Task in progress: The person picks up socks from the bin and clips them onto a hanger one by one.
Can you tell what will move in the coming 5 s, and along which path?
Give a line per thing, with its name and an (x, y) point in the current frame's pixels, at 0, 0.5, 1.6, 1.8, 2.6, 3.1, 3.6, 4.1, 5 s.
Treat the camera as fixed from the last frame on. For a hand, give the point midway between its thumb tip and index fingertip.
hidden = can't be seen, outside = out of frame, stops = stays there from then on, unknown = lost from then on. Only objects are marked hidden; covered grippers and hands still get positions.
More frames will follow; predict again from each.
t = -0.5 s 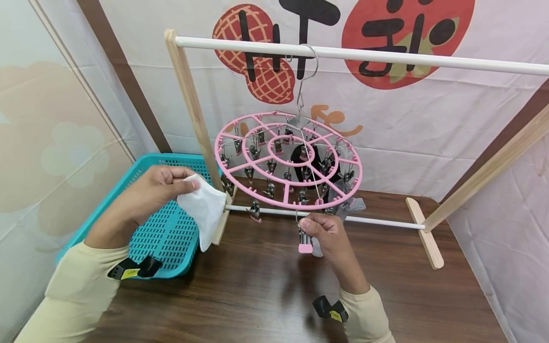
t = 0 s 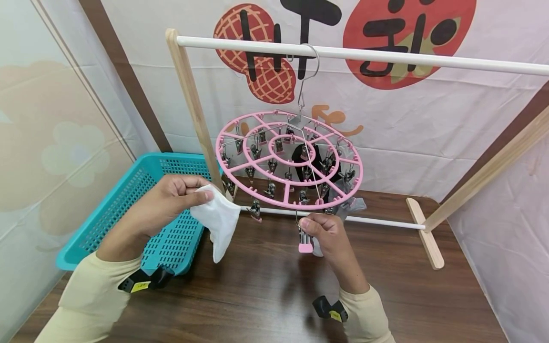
white sock: (220, 219) (232, 226) (255, 240) (259, 242) (275, 250) (284, 255) (286, 257) (286, 258) (288, 268)
left hand: (205, 195) (218, 203) (241, 218) (243, 220) (262, 228) (271, 232) (274, 234) (274, 235) (276, 244)

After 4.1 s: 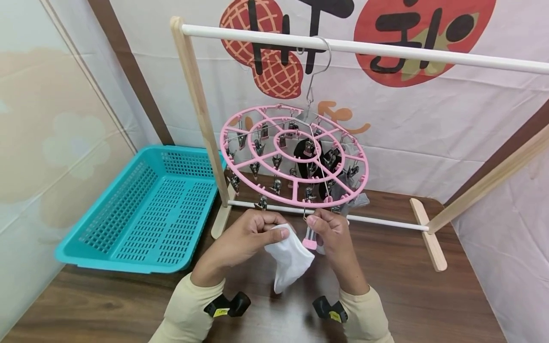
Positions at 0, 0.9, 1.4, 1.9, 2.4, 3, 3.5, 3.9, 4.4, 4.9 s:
white sock: (291, 257) (292, 267) (293, 267) (288, 270) (283, 273) (282, 273) (286, 268) (287, 268) (288, 263) hidden
left hand: (279, 234) (281, 243) (281, 241) (278, 240) (279, 240) (279, 239) (281, 246) stops
right hand: (299, 224) (298, 222) (297, 221) (291, 226) (287, 232) (287, 231) (291, 229) (292, 229) (288, 235) unknown

